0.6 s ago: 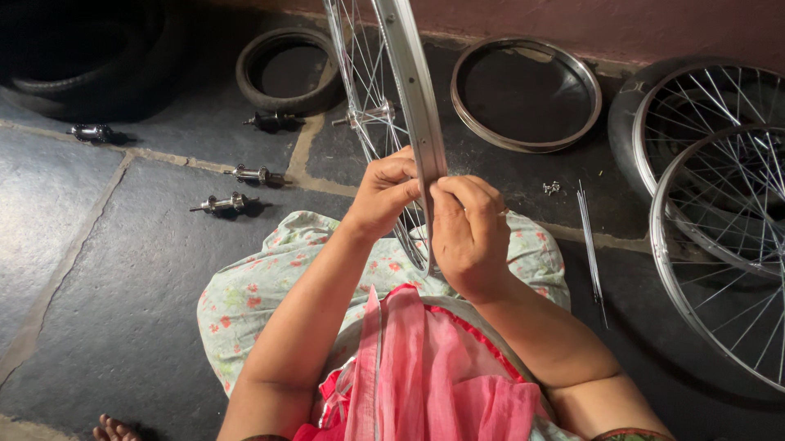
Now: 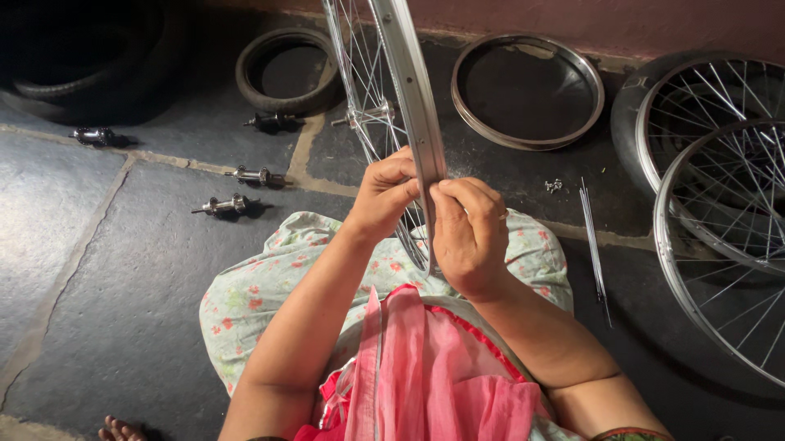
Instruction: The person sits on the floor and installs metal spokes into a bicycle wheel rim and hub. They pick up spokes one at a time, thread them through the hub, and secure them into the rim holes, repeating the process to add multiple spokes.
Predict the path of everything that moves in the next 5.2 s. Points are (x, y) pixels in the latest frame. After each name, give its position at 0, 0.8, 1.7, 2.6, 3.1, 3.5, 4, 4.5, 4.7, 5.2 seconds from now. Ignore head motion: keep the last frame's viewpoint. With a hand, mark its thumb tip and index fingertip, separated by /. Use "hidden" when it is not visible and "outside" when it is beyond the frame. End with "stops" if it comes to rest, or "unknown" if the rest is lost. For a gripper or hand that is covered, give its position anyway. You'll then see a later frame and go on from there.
silver spoked bicycle wheel: (390, 113) (384, 114) (382, 103) (385, 105) (396, 104) (393, 103) (386, 100) (381, 95) (382, 97) (363, 102)
left hand: (426, 186)/(430, 186) (422, 186)/(429, 180) (441, 217)/(436, 165) (427, 228)/(415, 180) (426, 231)/(419, 181) (423, 234)/(415, 182) (413, 238)/(407, 190) (407, 235)/(404, 191) (403, 236)/(402, 194) (363, 249)/(363, 212)
right hand: (436, 188)/(438, 184) (439, 214)/(432, 187) (438, 201)/(435, 187) (426, 222)/(424, 208) (425, 223)/(426, 211) (422, 221)/(421, 211) (413, 225)/(413, 215) (410, 229)/(407, 215) (407, 228)/(405, 217) (387, 256)/(386, 245)

